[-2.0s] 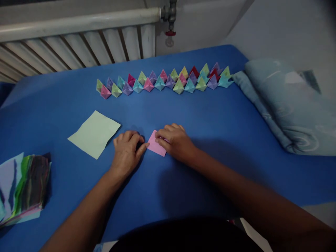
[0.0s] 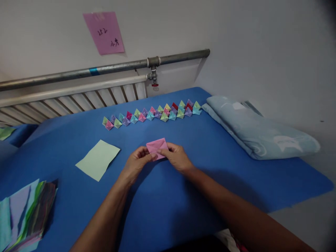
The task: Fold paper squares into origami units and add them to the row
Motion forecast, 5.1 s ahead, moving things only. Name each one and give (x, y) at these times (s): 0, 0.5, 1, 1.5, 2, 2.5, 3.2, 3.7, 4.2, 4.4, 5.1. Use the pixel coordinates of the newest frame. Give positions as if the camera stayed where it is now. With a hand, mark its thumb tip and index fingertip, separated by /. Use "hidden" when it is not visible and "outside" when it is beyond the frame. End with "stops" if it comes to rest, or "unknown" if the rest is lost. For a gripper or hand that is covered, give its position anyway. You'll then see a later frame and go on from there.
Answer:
pink folded origami paper: (157, 149) (154, 156) (152, 157) (155, 168) (155, 165) (155, 164) stops
left hand: (158, 153)/(154, 152) (150, 154)/(146, 158) (147, 155)/(149, 156) (151, 173)/(153, 169) (150, 171)/(152, 168) (150, 163)/(149, 167) (152, 162)/(147, 167) (152, 162)/(148, 167) (149, 163)/(142, 166) (150, 166)/(151, 164) (150, 166)/(155, 159)
right hand: (158, 150)/(159, 152) (153, 157)/(156, 159) (155, 156)/(153, 157) (159, 171)/(155, 166) (164, 166)/(163, 168) (162, 163)/(165, 167) (162, 163)/(166, 167) (163, 167)/(153, 168) stops

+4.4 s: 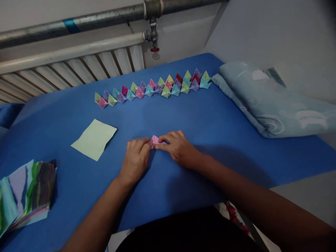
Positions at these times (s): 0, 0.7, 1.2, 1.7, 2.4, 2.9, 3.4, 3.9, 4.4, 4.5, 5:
pink folded origami paper: (155, 141) (156, 141) (157, 143) (159, 143) (159, 140) (147, 125) (148, 129) (146, 129) (146, 130) (147, 130) (149, 134)
left hand: (150, 146)/(151, 144) (150, 146)/(155, 138) (150, 145)/(155, 138) (156, 146)/(153, 143) (153, 140)/(154, 142) (143, 131)/(148, 130) (145, 130)/(147, 124) (140, 130)/(143, 127) (145, 129)/(141, 123) (145, 128)/(142, 124) (145, 128)/(146, 130)
right hand: (163, 147)/(153, 147) (164, 148)/(153, 147) (176, 149)/(164, 147) (179, 143)/(173, 142) (180, 143)/(174, 143) (147, 130)/(149, 128) (152, 127)/(149, 126) (152, 128)/(148, 126) (148, 128)/(152, 124) (149, 129)/(152, 123) (148, 126)/(148, 129)

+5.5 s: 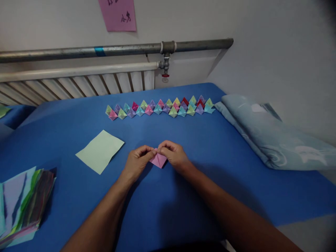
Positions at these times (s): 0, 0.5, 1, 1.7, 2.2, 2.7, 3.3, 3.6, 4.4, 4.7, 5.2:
pink folded origami paper: (159, 159) (158, 158) (155, 158) (152, 153) (154, 161) (158, 171) stops
left hand: (157, 150)/(157, 154) (157, 149)/(155, 153) (156, 149)/(153, 153) (150, 144)/(147, 149) (154, 150)/(150, 155) (160, 160)/(157, 165) (148, 172)/(156, 173) (152, 173)/(157, 173) stops
right hand: (158, 148)/(160, 151) (157, 149)/(158, 151) (155, 153)/(157, 153) (152, 156)/(157, 161) (157, 152)/(157, 152) (158, 163)/(160, 160) (157, 165)/(157, 164) (162, 165)/(158, 167) (163, 175)/(161, 175) (164, 176)/(161, 176) (164, 173)/(161, 173)

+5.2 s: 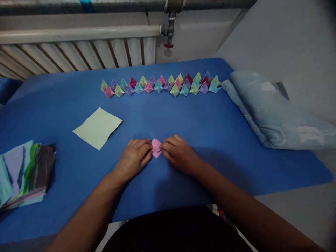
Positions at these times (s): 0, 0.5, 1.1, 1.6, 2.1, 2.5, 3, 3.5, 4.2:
left hand: (152, 151)/(154, 149) (152, 147)/(152, 147) (152, 146)/(150, 148) (151, 145)/(150, 148) (152, 144)/(149, 149) (152, 144)/(149, 147) (150, 151)/(156, 146) (154, 141)/(155, 143) (155, 153)/(152, 151)
right hand: (162, 150)/(159, 150) (161, 146)/(160, 148) (161, 146)/(160, 147) (161, 144)/(159, 143) (162, 146)/(158, 146) (161, 147)/(158, 146) (163, 148)/(158, 146) (173, 151)/(166, 146) (176, 148)/(171, 145)

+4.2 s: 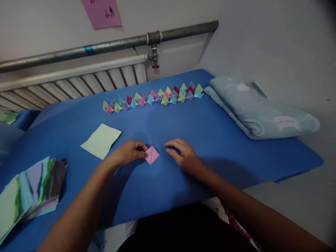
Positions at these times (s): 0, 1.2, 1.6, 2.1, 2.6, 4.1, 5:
pink folded origami paper: (152, 155) (154, 152) (155, 152) (155, 152) (156, 152) stops
left hand: (150, 156)/(148, 155) (151, 153)/(154, 152) (151, 155)/(153, 154) (151, 155)/(155, 155) (153, 155)/(157, 152) (150, 151)/(151, 153) (152, 149)/(149, 152)
right hand: (168, 149)/(164, 147) (157, 153)/(154, 153) (162, 157)/(157, 154) (163, 156)/(157, 157) (163, 155)/(159, 155) (161, 151)/(162, 155) (160, 150)/(163, 154)

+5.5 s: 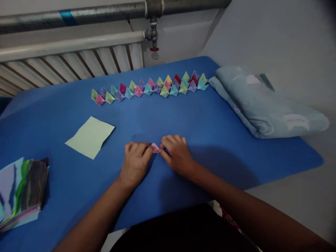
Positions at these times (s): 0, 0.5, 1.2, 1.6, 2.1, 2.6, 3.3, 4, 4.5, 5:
pink folded origami paper: (155, 148) (154, 149) (157, 150) (160, 151) (156, 151) (154, 154) (149, 156) (145, 137) (147, 140) (148, 138)
left hand: (152, 151)/(153, 148) (145, 161)/(154, 152) (158, 148)/(159, 151) (154, 146)/(160, 149) (152, 152)/(158, 145) (150, 155)/(151, 153) (150, 151)/(149, 144) (144, 136)/(144, 140) (146, 138)/(142, 146) (145, 135)/(144, 142)
right hand: (158, 148)/(161, 150) (160, 149)/(162, 151) (165, 148)/(164, 152) (167, 149)/(163, 151) (167, 150)/(163, 150) (164, 151)/(160, 152) (155, 145)/(154, 139) (145, 138)/(146, 133) (145, 136)/(149, 141) (147, 131)/(152, 138)

